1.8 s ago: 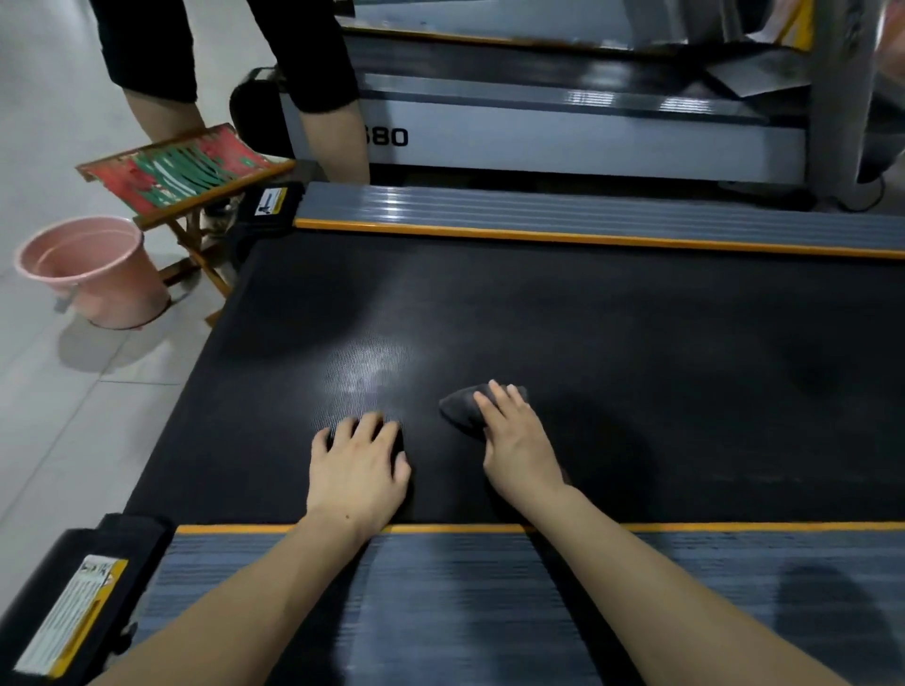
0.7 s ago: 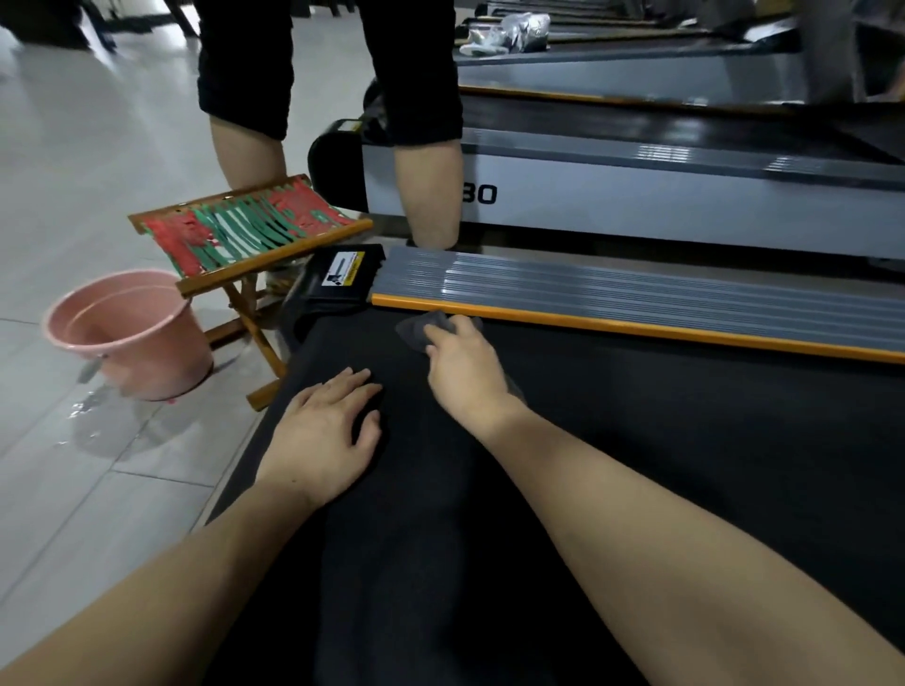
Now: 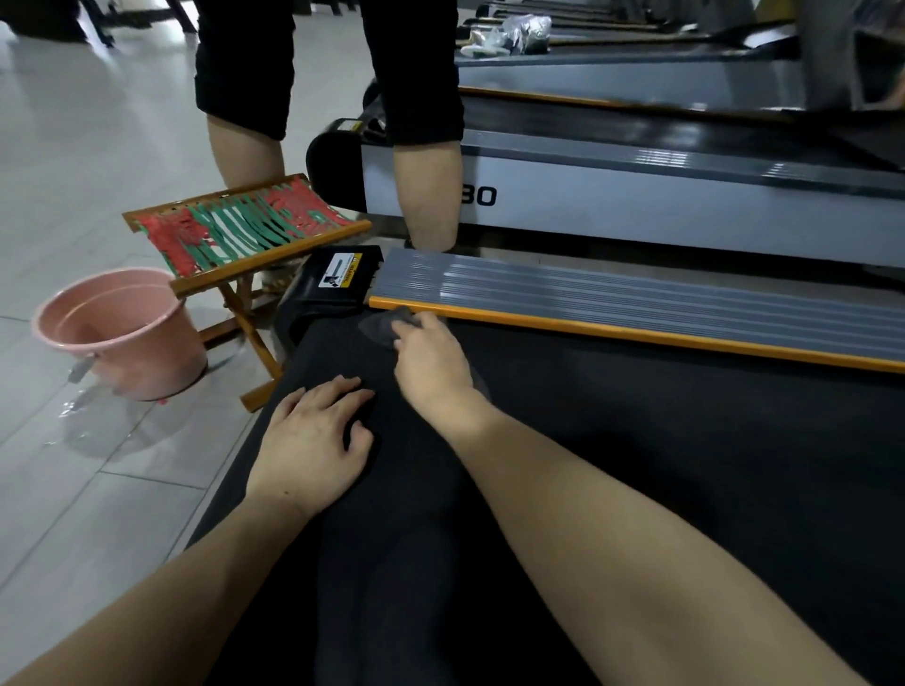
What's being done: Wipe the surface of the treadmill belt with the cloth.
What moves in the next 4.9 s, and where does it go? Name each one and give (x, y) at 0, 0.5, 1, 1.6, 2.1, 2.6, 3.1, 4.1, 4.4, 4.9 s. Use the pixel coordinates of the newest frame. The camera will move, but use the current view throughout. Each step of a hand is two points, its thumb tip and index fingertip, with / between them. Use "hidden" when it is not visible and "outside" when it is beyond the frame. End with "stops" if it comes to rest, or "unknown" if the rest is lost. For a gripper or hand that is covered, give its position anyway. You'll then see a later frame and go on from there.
dark gray cloth: (406, 335) (490, 350) (563, 365) (573, 385) (561, 394) (394, 395) (374, 412) (482, 401) (450, 591) (436, 469)
left hand: (359, 422)/(368, 391) (361, 422)/(364, 395) (360, 425)/(359, 399) (361, 422)/(360, 405) (358, 422)/(355, 408) (336, 495)/(332, 439) (355, 574)/(325, 452) stops
right hand: (400, 348)/(392, 333) (485, 365)/(481, 349) (563, 381)/(562, 364) (576, 402)/(572, 387) (568, 408)/(560, 387) (404, 406)/(392, 381) (379, 430)/(370, 404) (492, 403)/(475, 383) (463, 602)/(436, 577) (450, 482)/(429, 462)

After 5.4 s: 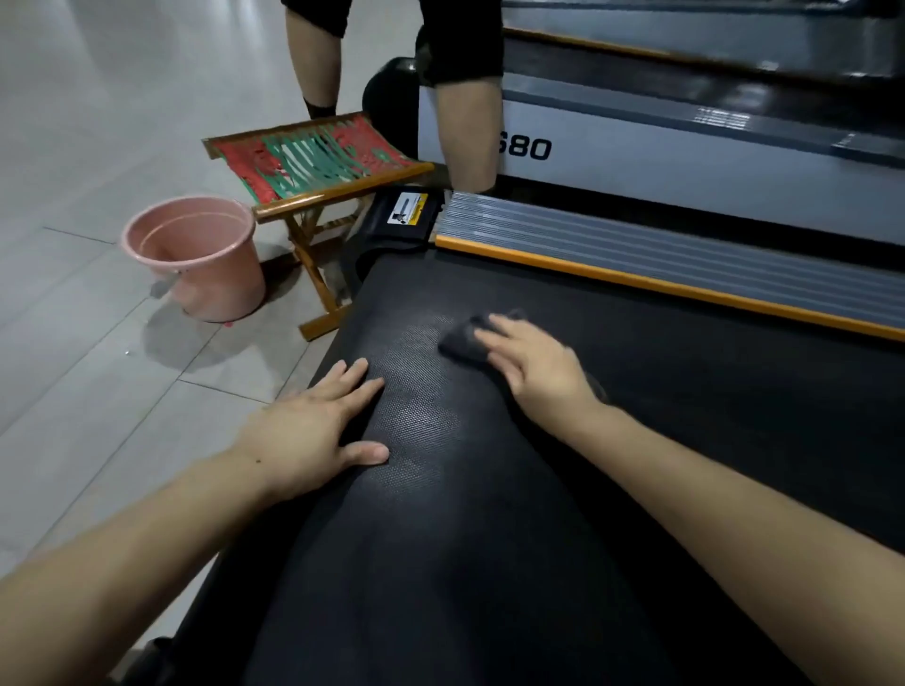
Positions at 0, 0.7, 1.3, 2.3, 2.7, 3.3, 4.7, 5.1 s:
dark gray cloth: (484, 342) (429, 389) (401, 297) (360, 291) (354, 373) (354, 426) (531, 480) (603, 377)
left hand: (389, 446)/(383, 367) (375, 447)/(370, 369) (341, 433)/(329, 366) (340, 431)/(330, 370) (332, 438)/(318, 391) (279, 468)/(283, 423) (493, 533)/(463, 445) (529, 537)/(500, 455)
right hand: (492, 349)/(480, 327) (449, 395)/(426, 375) (412, 302)/(398, 286) (368, 289)/(355, 281) (367, 386)/(351, 369) (374, 423)/(354, 405) (550, 494)/(526, 471) (613, 391)/(600, 365)

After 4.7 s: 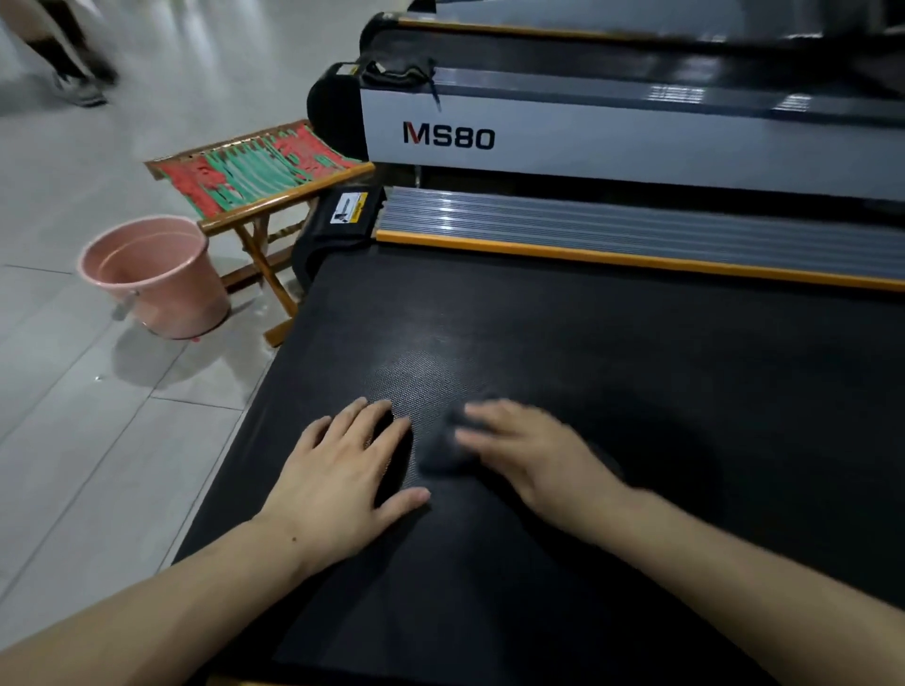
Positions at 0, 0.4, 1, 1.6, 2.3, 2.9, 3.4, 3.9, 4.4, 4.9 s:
dark gray cloth: (467, 441) (533, 343) (568, 381) (556, 489) (564, 600) (637, 657) (619, 670) (599, 641) (417, 593) (416, 567)
left hand: (429, 490)/(405, 419) (462, 490)/(439, 423) (505, 538)/(469, 476) (493, 603)/(464, 538) (419, 675)/(408, 603) outside outside outside/(333, 678) outside/(293, 681) outside/(282, 640)
right hand: (483, 452)/(462, 434) (543, 355)/(530, 333) (576, 395)/(562, 372) (574, 502)/(550, 475) (598, 620)/(562, 593) (627, 683)/(620, 609) (550, 680)/(557, 637) (559, 644)/(557, 600) (392, 603)/(374, 574) (393, 582)/(377, 553)

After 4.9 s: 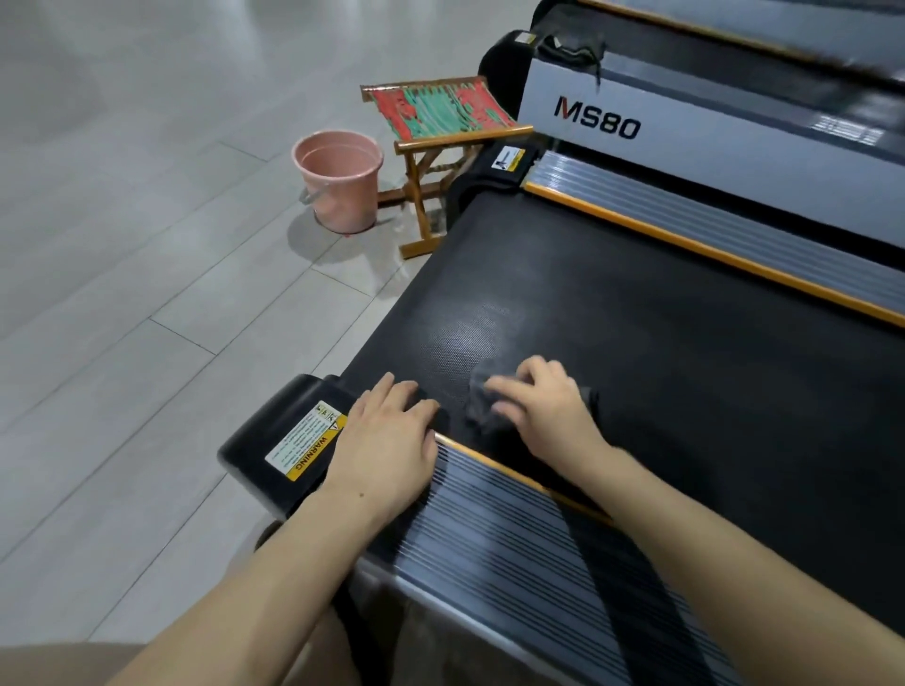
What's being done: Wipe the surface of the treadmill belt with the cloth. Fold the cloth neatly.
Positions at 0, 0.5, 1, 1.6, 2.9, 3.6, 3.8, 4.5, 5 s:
dark gray cloth: (516, 400) (490, 384) (457, 366) (440, 330) (435, 308) (541, 440) (613, 476) (824, 649) outside
left hand: (430, 426)/(437, 400) (397, 419)/(399, 390) (367, 411)/(356, 386) (364, 415)/(346, 384) (353, 397)/(344, 390) (446, 435)/(437, 404) (515, 468)/(501, 434) (857, 607)/(781, 567) (855, 665)/(876, 664)
right hand: (500, 404)/(493, 384) (470, 380)/(464, 358) (440, 367)/(433, 351) (422, 311)/(421, 297) (417, 296)/(419, 287) (518, 442)/(511, 424) (592, 482)/(583, 464) (818, 666)/(880, 618) outside/(882, 610)

